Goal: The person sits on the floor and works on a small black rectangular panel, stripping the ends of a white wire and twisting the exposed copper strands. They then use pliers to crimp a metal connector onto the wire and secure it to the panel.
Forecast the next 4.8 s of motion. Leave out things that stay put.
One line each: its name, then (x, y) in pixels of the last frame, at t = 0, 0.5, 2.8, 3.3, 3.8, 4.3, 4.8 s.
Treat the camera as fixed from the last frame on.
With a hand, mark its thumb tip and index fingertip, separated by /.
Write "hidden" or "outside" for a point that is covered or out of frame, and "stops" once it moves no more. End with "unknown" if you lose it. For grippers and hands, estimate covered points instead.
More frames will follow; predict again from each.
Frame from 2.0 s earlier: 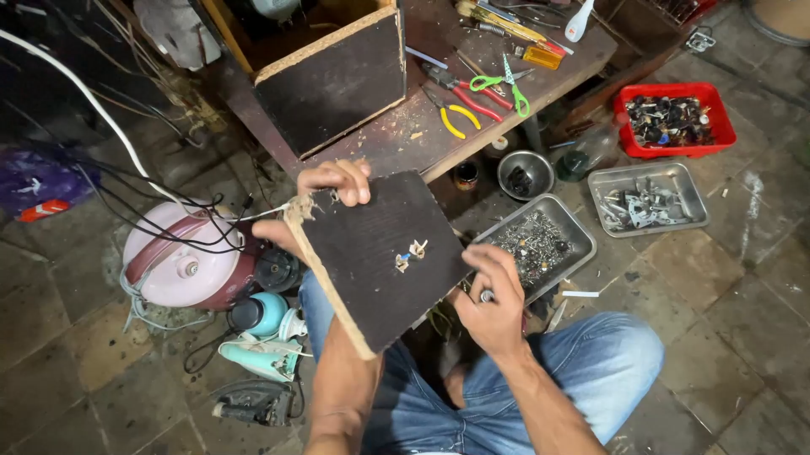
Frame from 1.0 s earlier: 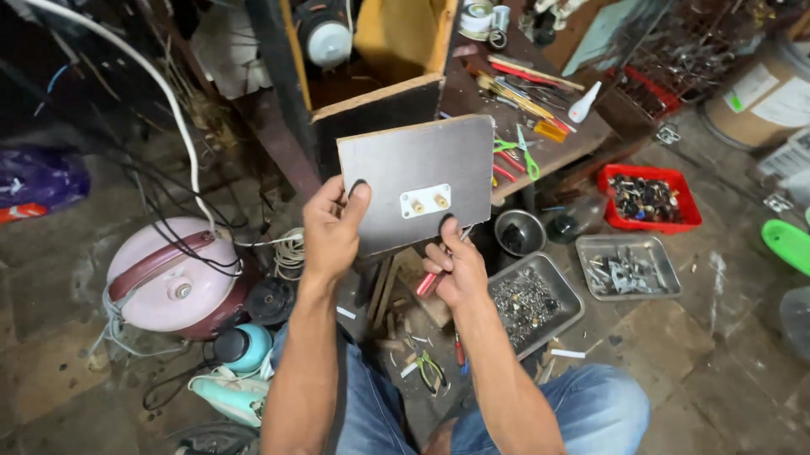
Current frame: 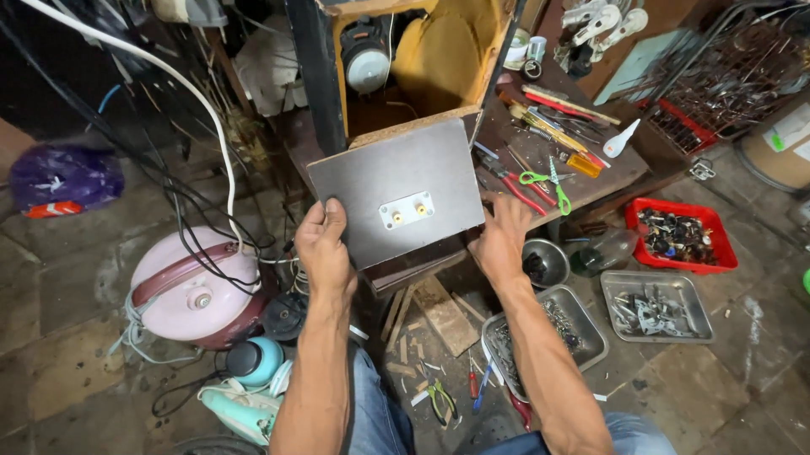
black rectangular panel with terminals: (397, 193) (424, 198) (406, 195) (411, 194) (404, 195) (413, 222) (413, 222)
white two-core wire: (399, 104) (399, 104) hidden hidden (480, 224) (411, 142) (381, 108)
left hand: (331, 197)/(339, 192) (351, 204)/(362, 204) (336, 208)/(343, 202) (341, 203)/(347, 197) (338, 207)/(342, 201) (358, 205)/(365, 198) (359, 205)/(366, 199)
right hand: (478, 226)/(477, 216) (491, 212)/(490, 194) unknown

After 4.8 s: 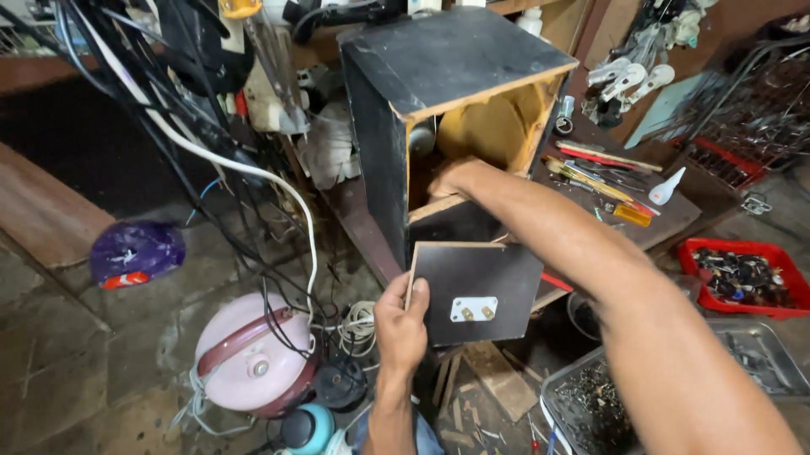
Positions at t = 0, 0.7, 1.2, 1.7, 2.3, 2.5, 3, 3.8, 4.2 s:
black rectangular panel with terminals: (475, 292) (481, 276) (481, 277) (482, 282) (486, 278) (514, 294) (527, 318) (501, 320) (495, 319)
white two-core wire: (424, 177) hidden hidden (446, 182) (528, 192) (524, 197) (479, 196) (512, 203) (503, 194)
left hand: (421, 278)/(427, 272) (429, 260)/(438, 254) (429, 261)/(438, 253) (430, 266)/(438, 260) (426, 276)/(430, 263) (481, 325)/(471, 304) (544, 368)/(546, 354) (519, 366)/(520, 353) (483, 358)/(484, 351)
right hand: (441, 200)/(433, 186) (396, 195)/(400, 191) (403, 198)/(408, 194) (444, 170)/(435, 175) (617, 243)/(607, 229) (616, 255)/(605, 244) (604, 252)/(605, 238) (517, 261)/(513, 254) (530, 273)/(536, 257)

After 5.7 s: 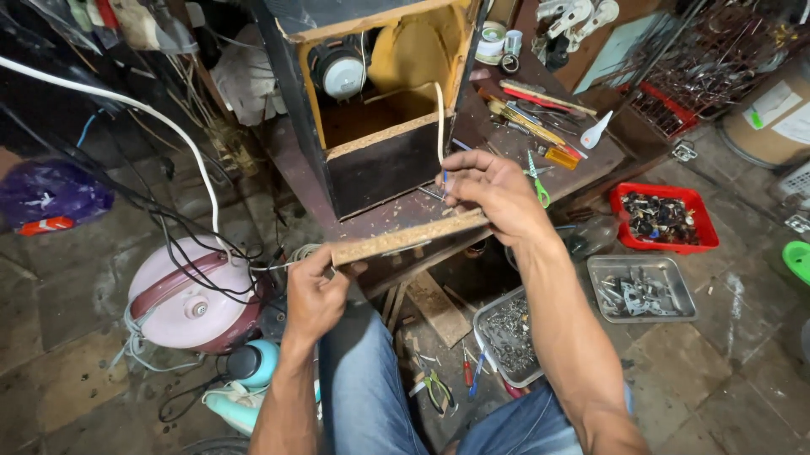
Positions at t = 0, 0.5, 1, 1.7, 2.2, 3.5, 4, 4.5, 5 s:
black rectangular panel with terminals: (405, 239) (401, 262) (393, 276) (384, 281) (386, 281) (383, 258) (391, 270) (387, 262) (391, 259)
white two-core wire: (440, 107) (444, 121) (438, 129) (432, 138) (432, 138) (432, 138) (432, 138) (427, 139) (444, 138)
left hand: (368, 263)/(366, 255) (360, 285)/(373, 270) (346, 296)/(365, 284) (344, 311)/(361, 281) (368, 277)/(357, 275) (335, 272)/(341, 279) (350, 259)/(351, 263) (353, 248)/(344, 249) (352, 252)/(322, 242)
right hand: (447, 188)/(444, 165) (454, 216)/(460, 187) (458, 217)/(449, 206) (402, 271)/(413, 259) (411, 270)/(410, 268) (453, 252)/(454, 243) (445, 233)/(445, 219) (408, 228)/(406, 216) (449, 215)/(447, 211)

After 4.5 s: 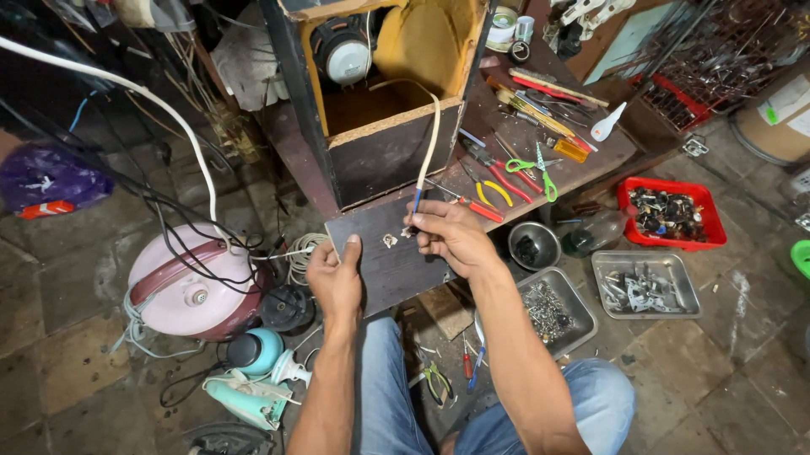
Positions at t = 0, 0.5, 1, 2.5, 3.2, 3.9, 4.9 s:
black rectangular panel with terminals: (390, 253) (394, 250) (400, 247) (408, 252) stops
white two-core wire: (435, 125) (453, 125) (465, 115) (371, 139) (375, 127) (393, 122) (400, 123)
left hand: (355, 237)/(346, 238) (355, 241)/(324, 230) (360, 244)/(318, 231) (399, 222)/(401, 220) (426, 209)/(431, 212) (437, 201)/(439, 204) (440, 205)/(442, 209)
right hand: (413, 218)/(410, 206) (454, 205)/(452, 201) (481, 198)/(476, 191) (426, 223)/(421, 219) (442, 204)/(437, 199) (460, 199)/(450, 210) (459, 208)/(468, 218)

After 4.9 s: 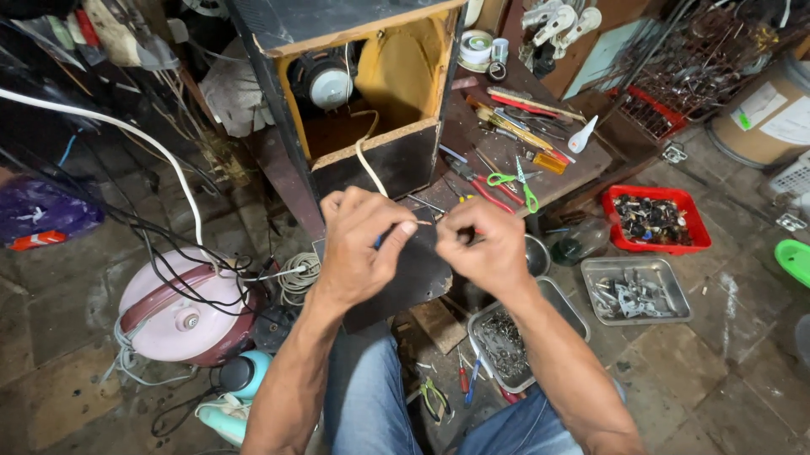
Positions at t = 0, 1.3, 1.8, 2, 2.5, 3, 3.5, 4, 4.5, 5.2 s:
left hand: (414, 223)/(417, 226) (417, 221)/(421, 224) (411, 220)/(416, 226) (410, 216)/(416, 221) (408, 217)/(415, 218) (405, 220)/(414, 226) (401, 215)/(411, 230) stops
right hand: (436, 225)/(444, 233) (435, 212)/(426, 214) (428, 215)/(419, 217) (428, 212)/(419, 212) (419, 208)/(413, 210) (419, 213)/(416, 211) (423, 208)/(410, 198) (409, 214)/(405, 209) stops

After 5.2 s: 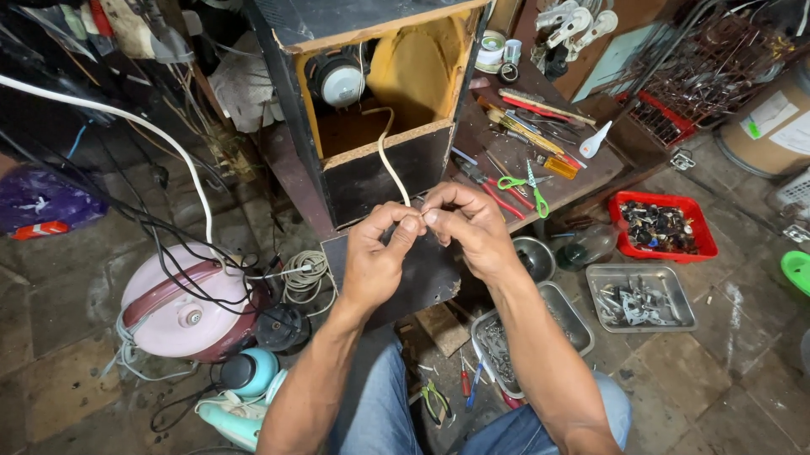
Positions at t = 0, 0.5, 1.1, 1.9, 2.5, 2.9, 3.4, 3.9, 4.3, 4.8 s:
white two-core wire: (381, 148) (375, 147) (375, 148) (376, 148) (380, 150) (380, 148) (382, 146) (385, 145) (391, 144) (399, 144)
left hand: (417, 215)/(427, 225) (423, 217)/(422, 213) (425, 218)/(424, 215) (425, 219)/(429, 221) (429, 220)/(428, 219) (424, 214)/(419, 215) (417, 214)/(422, 219) (408, 211)/(415, 214) (418, 220)/(414, 207) (396, 205)/(405, 209)
right hand: (427, 213)/(423, 209) (436, 212)/(433, 196) (436, 215)/(436, 204) (440, 221)/(433, 216) (433, 225)/(429, 217) (434, 221)/(428, 216) (426, 214)/(425, 210) (415, 224)/(418, 205) (418, 211)/(414, 210) (407, 212)/(407, 218)

